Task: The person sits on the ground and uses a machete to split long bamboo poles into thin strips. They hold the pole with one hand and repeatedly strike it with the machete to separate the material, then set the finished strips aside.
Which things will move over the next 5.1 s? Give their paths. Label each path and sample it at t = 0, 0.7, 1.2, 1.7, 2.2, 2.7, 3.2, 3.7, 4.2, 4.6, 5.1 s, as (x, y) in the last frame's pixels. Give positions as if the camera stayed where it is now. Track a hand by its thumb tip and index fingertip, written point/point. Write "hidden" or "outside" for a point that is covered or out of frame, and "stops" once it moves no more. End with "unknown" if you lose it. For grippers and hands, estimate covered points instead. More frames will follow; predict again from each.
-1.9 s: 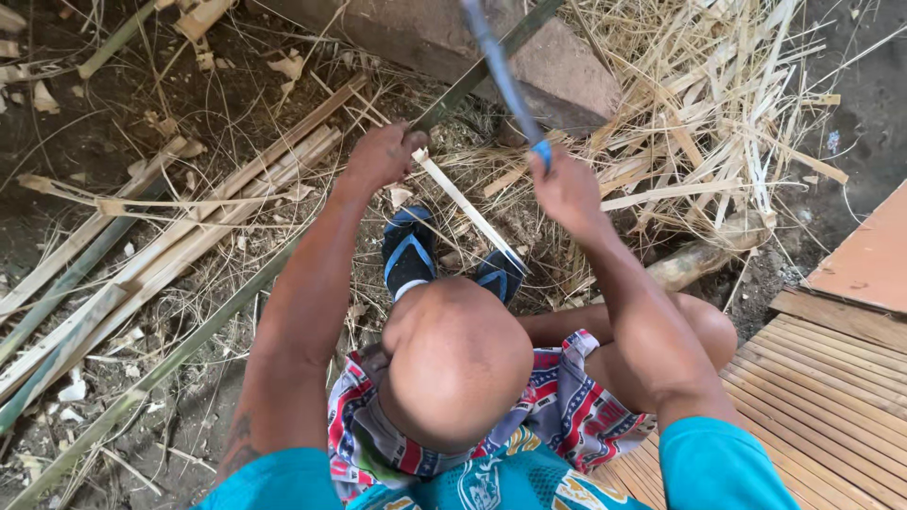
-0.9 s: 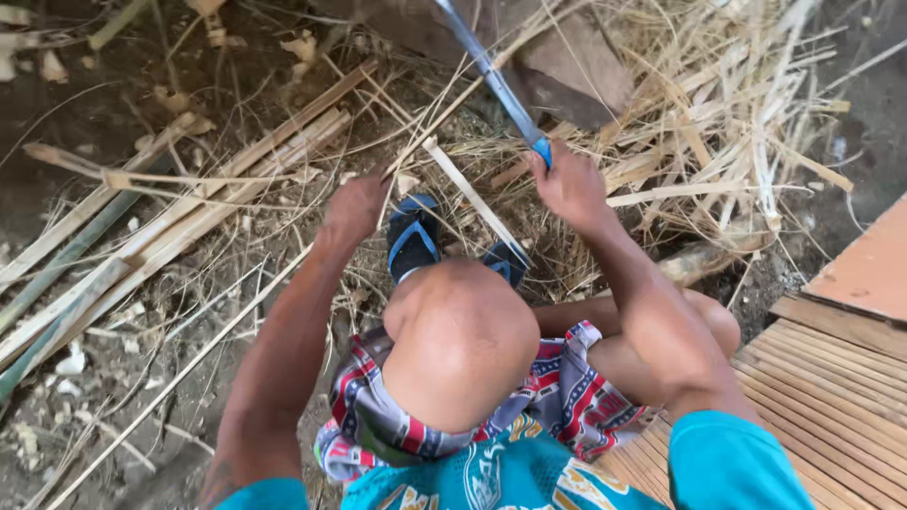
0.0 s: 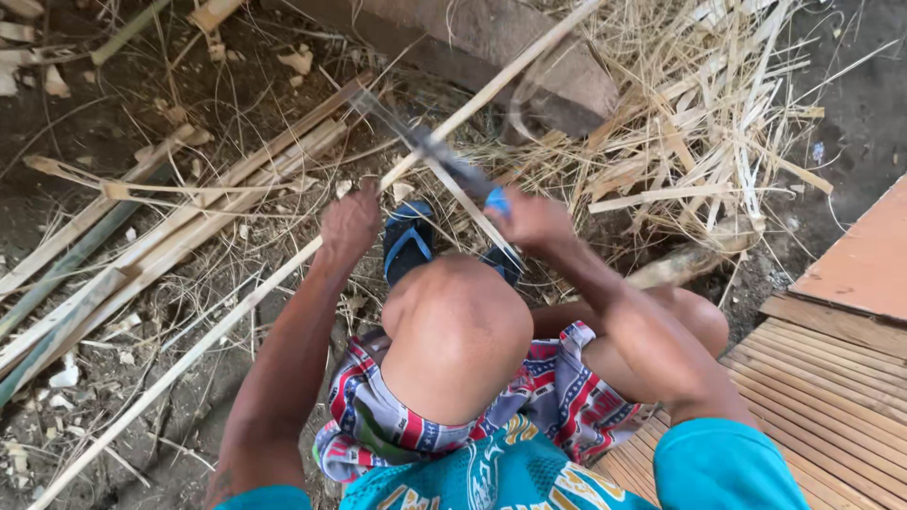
machete with blue handle: (429, 150) (576, 83) (399, 176) (495, 91) (523, 90) (494, 91) (447, 122) (511, 82) (567, 67) (621, 66) (482, 100)
long green-backed bamboo strip: (357, 210) (326, 234) (359, 220) (345, 240) (355, 231) (341, 235) (383, 188) (384, 196) (356, 229) (348, 241) (344, 216)
left hand: (371, 200)/(364, 193) (354, 215)/(344, 214) (386, 207)/(375, 229) (377, 219)/(374, 229) (380, 212)/(368, 214) (367, 216)/(355, 204) (399, 173)/(406, 144) (401, 183)/(405, 148) (383, 214)/(376, 223) (374, 225)/(370, 225) (378, 199)/(358, 199)
right hand: (499, 208)/(518, 200) (571, 159)/(583, 170) (464, 232)/(481, 215) (519, 169)/(537, 176) (550, 175)/(561, 182) (526, 180)/(544, 178) (511, 189)/(527, 185) (528, 170)/(541, 180) (566, 145)/(582, 157) (597, 135)/(603, 151) (505, 190)/(523, 188)

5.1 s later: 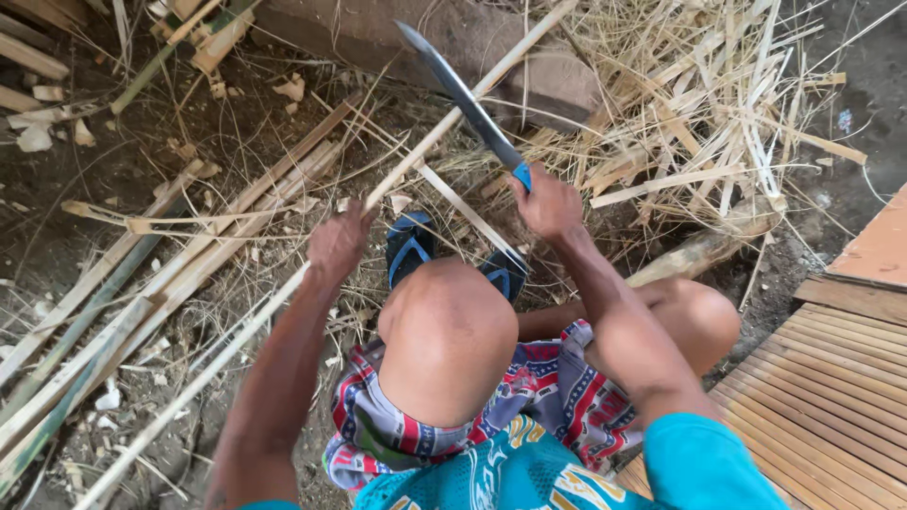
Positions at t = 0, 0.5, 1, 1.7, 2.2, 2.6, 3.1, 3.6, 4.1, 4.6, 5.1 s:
machete with blue handle: (466, 102) (519, 76) (428, 164) (463, 117) (554, 73) (547, 73) (586, 68) (453, 119) (422, 162) (432, 136) (497, 80)
long green-backed bamboo strip: (346, 229) (341, 233) (345, 238) (374, 183) (365, 203) (335, 233) (346, 233) (357, 237) (361, 240) (356, 239) (354, 224)
left hand: (376, 210)/(358, 212) (367, 213)/(359, 218) (370, 213)/(362, 227) (421, 150)/(413, 152) (406, 186)/(395, 175) (363, 211)/(355, 216) (375, 209)/(359, 216) (391, 205)/(378, 213) (394, 207)/(385, 192) (395, 209)/(387, 203) (393, 208)/(380, 175)
right hand: (498, 189)/(517, 185) (544, 159)/(558, 164) (508, 188)/(524, 184) (520, 181)/(539, 181) (561, 142)/(573, 154) (555, 147)/(569, 154) (572, 145)/(588, 166) (490, 203)/(510, 196) (498, 205)/(516, 202) (497, 194)/(515, 190) (529, 160)/(543, 169)

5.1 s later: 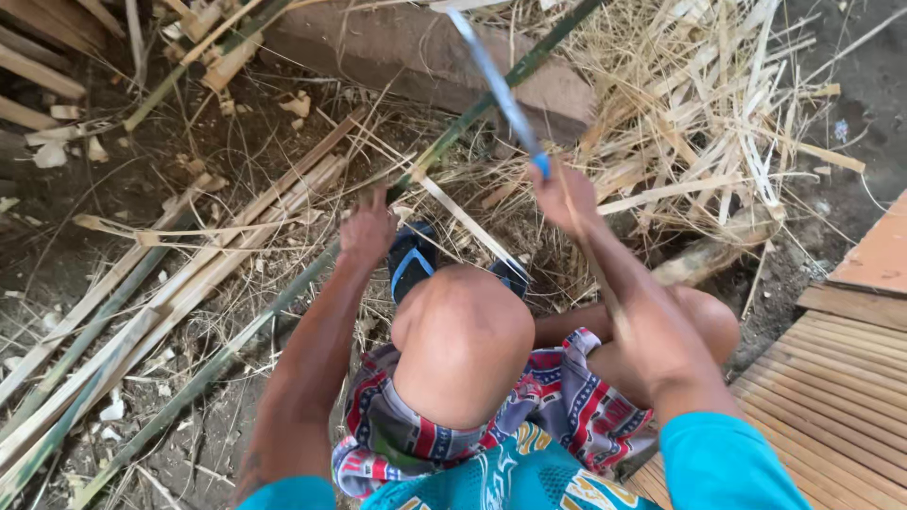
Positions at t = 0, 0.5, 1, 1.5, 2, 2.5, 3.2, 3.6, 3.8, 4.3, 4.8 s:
machete with blue handle: (499, 88) (561, 75) (479, 119) (594, 62) (434, 175) (536, 95) (469, 137) (423, 171) (483, 106) (555, 82) (542, 84)
long green-backed bamboo strip: (357, 229) (346, 259) (354, 248) (349, 262) (348, 246) (326, 248) (338, 249) (343, 242) (345, 247) (382, 193) (366, 228)
left hand: (396, 214)/(383, 181) (378, 235)/(368, 226) (387, 213)/(381, 214) (379, 229)/(378, 238) (391, 210)/(388, 225) (368, 222)/(360, 207) (382, 217)/(369, 207) (388, 208)/(380, 214) (384, 214)/(379, 215) (435, 161)/(420, 160) (408, 195)/(395, 194)
right hand: (531, 166)/(545, 176) (579, 143)/(590, 153) (526, 188)/(542, 190) (592, 140)/(600, 153) (518, 203)/(534, 196) (568, 171)/(585, 169) (538, 184)/(562, 177) (493, 218)/(511, 207) (523, 185)/(540, 192) (567, 160)/(578, 173) (561, 172)/(577, 174)

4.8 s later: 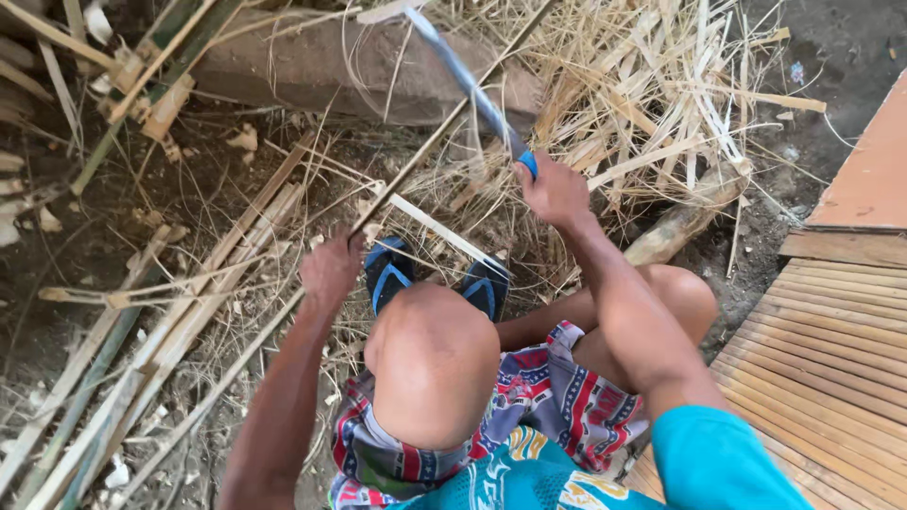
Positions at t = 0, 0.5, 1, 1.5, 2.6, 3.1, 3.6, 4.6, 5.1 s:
machete with blue handle: (473, 92) (465, 94) (440, 112) (431, 136) (409, 176) (401, 134) (492, 56) (457, 85) (456, 86)
long green-backed bamboo strip: (329, 266) (355, 225) (334, 250) (339, 258) (315, 286) (304, 320) (305, 312) (315, 316) (311, 304)
left hand: (364, 226)/(353, 227) (401, 187)/(394, 185) (364, 219)/(358, 221) (364, 225)/(360, 224) (358, 231)/(349, 243) (347, 251)/(345, 252) (348, 243)/(343, 239) (377, 220)/(381, 224) (366, 226)/(377, 236)
right hand: (510, 175)/(528, 173) (490, 186)/(510, 176) (494, 190)/(512, 189) (488, 201)/(502, 197) (487, 203)/(498, 189) (481, 200)/(495, 199) (511, 116)/(525, 129) (506, 175)/(519, 180) (509, 157)/(526, 157)

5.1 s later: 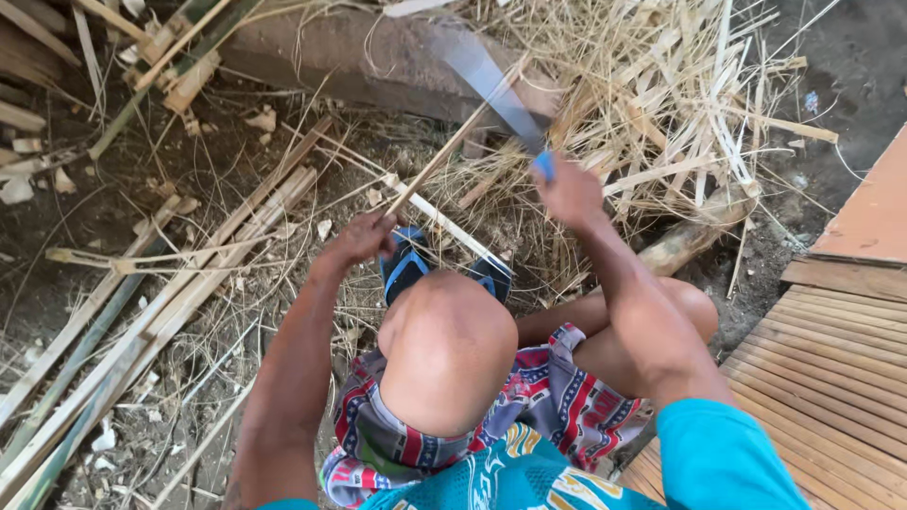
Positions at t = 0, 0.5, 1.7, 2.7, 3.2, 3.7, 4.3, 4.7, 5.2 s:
machete with blue handle: (496, 93) (430, 174) (441, 163) (407, 40) (266, 216) (246, 203) (280, 108) (283, 74) (287, 60)
long green-backed bamboo strip: (329, 289) (308, 298) (306, 304) (194, 320) (140, 475) (104, 442) (139, 353) stops
left hand: (391, 220)/(399, 230) (372, 200)/(373, 234) (373, 230)/(374, 222) (329, 199)/(304, 201) (240, 326)/(216, 341) (229, 298)/(214, 287) (253, 178)/(246, 172) (208, 82)/(153, 58) (176, 57)/(144, 84)
right hand: (539, 167)/(556, 170) (502, 212)/(520, 212) (502, 225)/(521, 221) (457, 122)/(466, 102) (364, 236)/(366, 219) (333, 236)/(344, 215) (347, 179)/(356, 168) (341, 154)/(359, 152) (340, 141)/(352, 138)

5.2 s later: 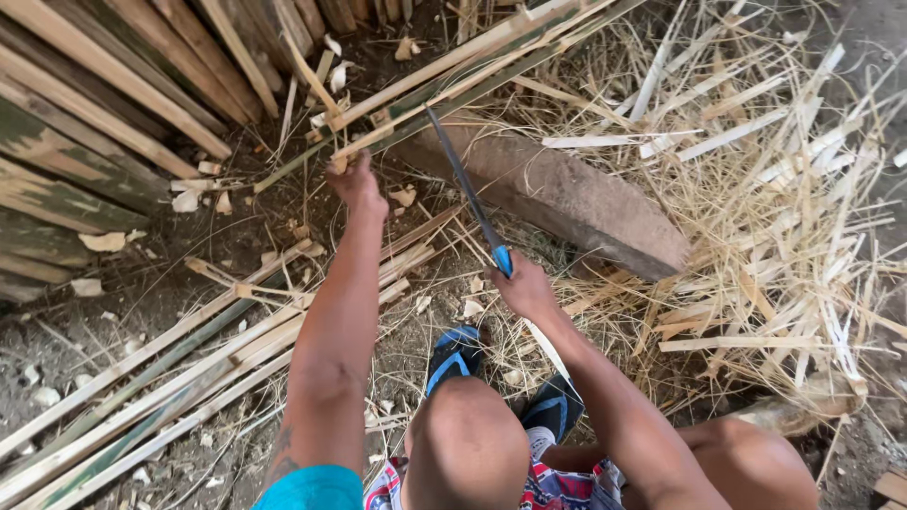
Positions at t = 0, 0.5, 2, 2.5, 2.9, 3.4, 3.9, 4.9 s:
machete with blue handle: (468, 190) (461, 113) (615, 219) (588, 252) (499, 275) (547, 257) (565, 249) (576, 243)
wide pale bamboo strip: (475, 78) (515, 45) (610, 245) (617, 251) (608, 250) (587, 260) (583, 269) (591, 266)
left hand: (366, 153)/(327, 164) (388, 127)/(374, 115) (460, 304)/(469, 273) (498, 308)/(474, 290) (488, 313)/(461, 305) (489, 316)/(470, 311) (481, 328)/(461, 311) (489, 324)/(464, 305)
right hand: (489, 271)/(500, 269) (490, 201)/(507, 197) (603, 307)/(624, 311) (606, 332)/(620, 335) (568, 338)/(585, 339) (612, 307)/(623, 311) (592, 325)/(603, 321) (601, 309)/(610, 318)

